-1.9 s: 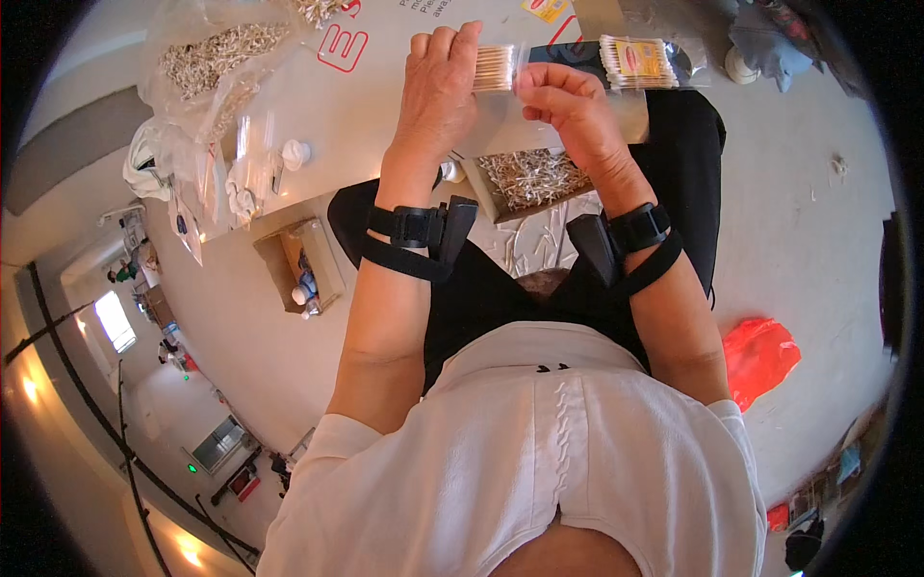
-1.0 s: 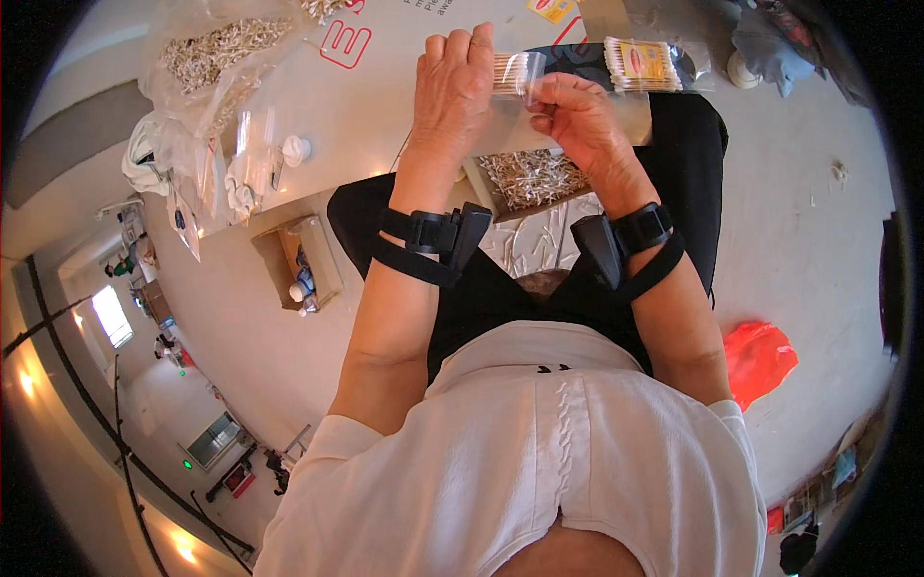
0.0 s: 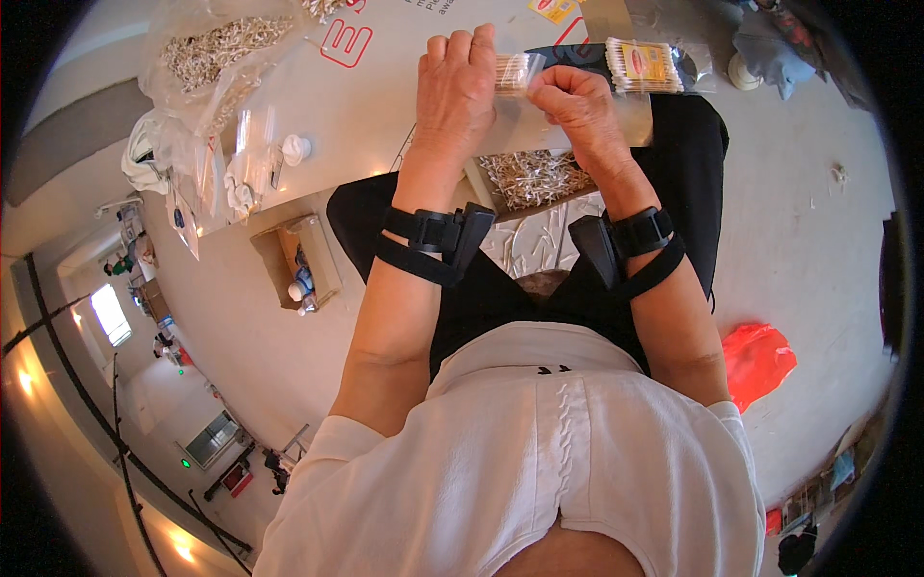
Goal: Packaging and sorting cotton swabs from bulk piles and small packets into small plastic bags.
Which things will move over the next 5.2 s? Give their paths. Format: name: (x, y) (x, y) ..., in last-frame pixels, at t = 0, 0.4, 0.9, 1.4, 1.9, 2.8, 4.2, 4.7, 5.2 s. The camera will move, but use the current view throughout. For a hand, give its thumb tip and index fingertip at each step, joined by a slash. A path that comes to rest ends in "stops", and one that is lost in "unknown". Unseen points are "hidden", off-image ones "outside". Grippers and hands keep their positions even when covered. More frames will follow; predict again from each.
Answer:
clear packet of cotton swabs with yellow label: (507, 74) (493, 68) (491, 60) (493, 59) (499, 55) (486, 50) (472, 48) (486, 50) (492, 60)
single wooden cotton swab: hidden (520, 79) (521, 67) (524, 66) (532, 68) (539, 50) hidden hidden hidden
left hand: (471, 79)/(490, 26) (469, 82)/(484, 35) (472, 76)/(485, 33) (471, 74)/(481, 28) (472, 65)/(478, 23) (475, 77)/(480, 33) (501, 79)/(487, 20) (509, 79)/(494, 25) (511, 83)/(503, 26)
right hand: (528, 89)/(530, 94) (546, 76)/(539, 76) (548, 74)/(546, 66) (542, 71)/(538, 64) (550, 67)/(543, 68) (564, 50)/(545, 46) (545, 193)/(526, 176) (539, 140)/(520, 53) (543, 137)/(515, 86)

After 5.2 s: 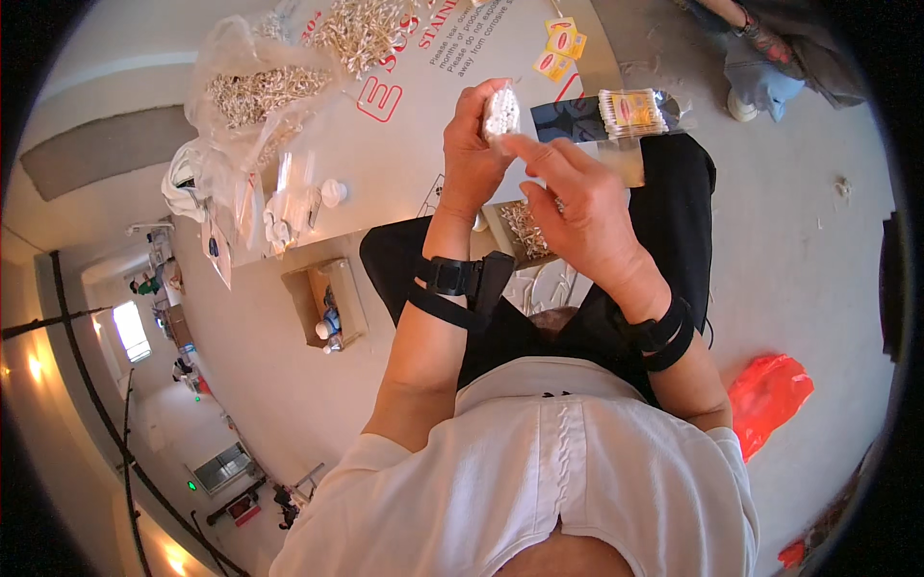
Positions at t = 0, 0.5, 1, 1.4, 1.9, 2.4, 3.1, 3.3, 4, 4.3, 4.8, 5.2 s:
clear packet of cotton swabs with yellow label: (501, 118) (504, 123) (514, 149) (512, 156) (515, 160) (517, 151) (531, 145) (532, 148) (530, 151) (525, 150) (520, 157) (508, 158)
left hand: (518, 137)/(508, 88) (536, 149)/(500, 95) (502, 147)/(503, 134) (507, 152)/(496, 150) (512, 169)/(495, 151) (501, 159)/(498, 147) (532, 152)/(525, 140) (533, 154)/(529, 149) (514, 148)/(514, 145) (502, 151)/(502, 143) (518, 170)/(516, 167) (494, 181)/(488, 174)
right hand: (541, 182)/(514, 141) (525, 148)/(521, 134) (532, 155)/(533, 150) (532, 162)/(533, 159) (531, 165)/(527, 163) (538, 148)/(543, 142) (538, 150)/(539, 136) (541, 152)/(539, 140) (546, 143)/(550, 140) (546, 143)/(547, 134) (537, 166)/(534, 159) (584, 161)/(594, 158)

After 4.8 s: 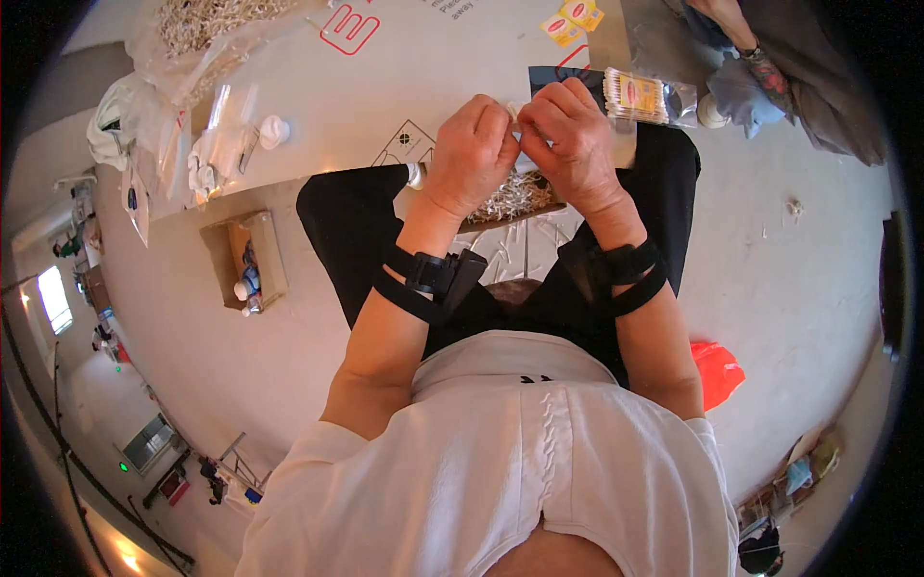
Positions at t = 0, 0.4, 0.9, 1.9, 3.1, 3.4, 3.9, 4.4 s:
clear packet of cotton swabs with yellow label: (514, 114) (498, 112) (509, 118) (516, 121) (498, 116) (507, 112) (511, 132) (519, 124)
left hand: (506, 128)/(507, 124) (474, 135)/(474, 126) (488, 155)/(482, 145) (507, 162)/(503, 169) (492, 149)/(484, 158) (498, 153)/(494, 160) (494, 165)/(490, 170) (510, 165)/(505, 174)
right hand: (530, 127)/(532, 119) (576, 132)/(587, 131) (538, 146)/(535, 151) (518, 155)/(526, 162) (532, 131)/(531, 140) (526, 137)/(530, 148) (539, 145)/(547, 156) (524, 149)/(537, 163)

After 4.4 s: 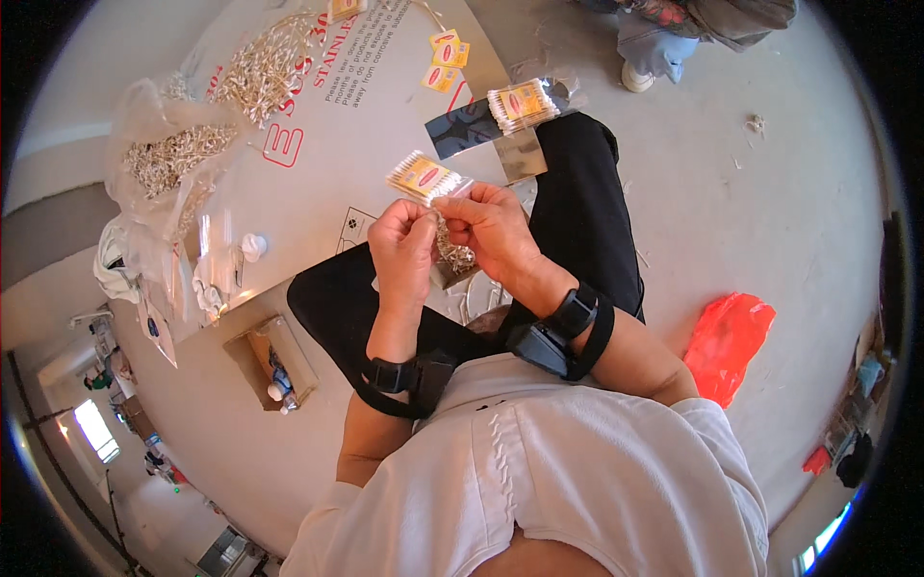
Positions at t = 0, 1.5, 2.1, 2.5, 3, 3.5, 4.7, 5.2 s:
clear packet of cotton swabs with yellow label: (426, 179) (415, 160) (428, 159) (441, 156) (470, 171) (484, 177) (506, 244) (714, 322)
left hand: (432, 216)/(430, 225) (394, 164)/(405, 142) (394, 160)/(417, 145) (436, 163)/(418, 146) (471, 180)/(453, 155) (490, 190)/(469, 167) (480, 240)/(480, 234) (567, 231)/(576, 215)
right hand: (437, 198)/(452, 205) (453, 189)/(465, 193) (445, 165)/(446, 171) (459, 169)/(464, 173) (473, 169)/(457, 146) (478, 171)/(466, 160) (552, 247)/(557, 230) (729, 338)/(716, 335)

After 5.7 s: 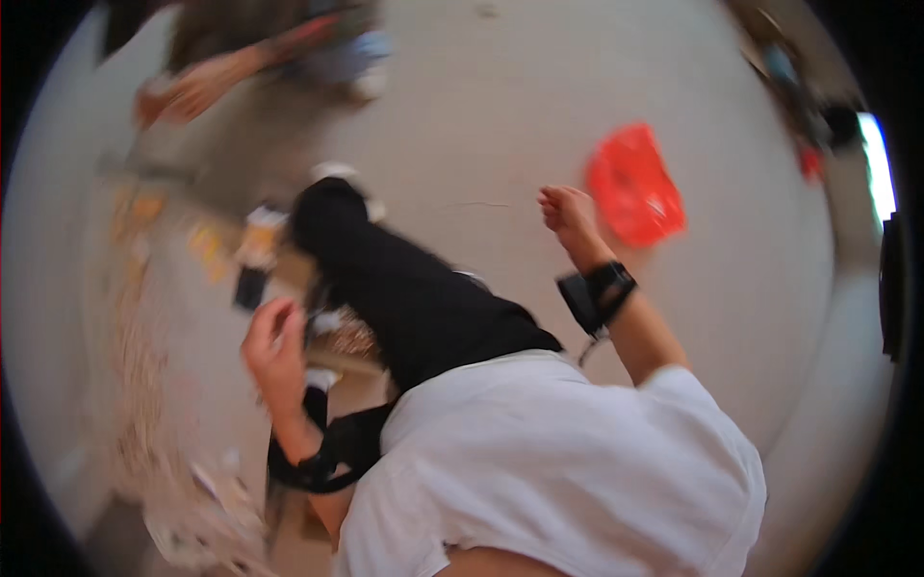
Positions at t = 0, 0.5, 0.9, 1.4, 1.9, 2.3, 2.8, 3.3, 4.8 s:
clear packet of cotton swabs with yellow label: (148, 246) (148, 246) (154, 238) (171, 267) (177, 261) (181, 267) (180, 262) (186, 264) (190, 266)
left hand: (296, 308)/(292, 301) (161, 276)/(148, 265) (159, 259)/(147, 240) (191, 277)/(158, 267) (195, 272)/(175, 253) (200, 272)/(182, 255) (203, 261)/(186, 247) (203, 266)/(188, 254) (206, 279)/(190, 263)
right hand: (556, 190)/(556, 197) (285, 382)/(291, 383) (249, 347)/(255, 350) (183, 286)/(174, 263) (199, 264)/(176, 249) (204, 264)/(177, 248) (205, 260)/(181, 241) (207, 267)/(196, 258) (208, 268)/(193, 256)

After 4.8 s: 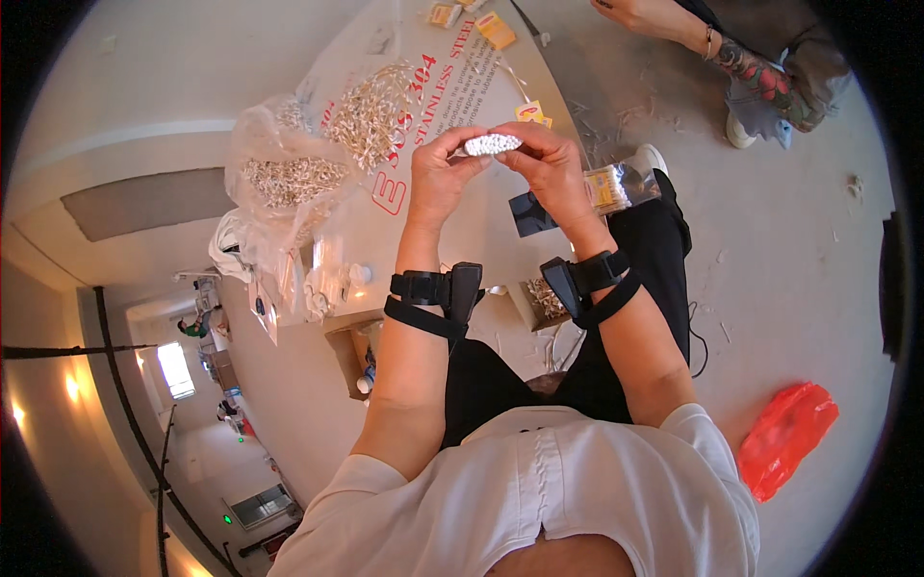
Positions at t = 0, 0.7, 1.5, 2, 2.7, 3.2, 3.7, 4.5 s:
clear packet of cotton swabs with yellow label: (491, 144) (484, 148) (493, 147) (481, 141) (509, 132) stops
left hand: (489, 161)/(486, 132) (495, 161)/(494, 131) (504, 163)/(501, 129) (495, 154)/(489, 123) (497, 148)/(497, 115) (497, 147)/(495, 114) (495, 144)/(494, 115) (461, 113)/(466, 108)
right hand: (501, 156)/(497, 132) (507, 153)/(500, 132) (520, 133)/(508, 134) (499, 158)/(496, 133) (514, 144)/(512, 121) (513, 143)/(512, 118) (513, 143)/(511, 120) (518, 138)/(519, 113)

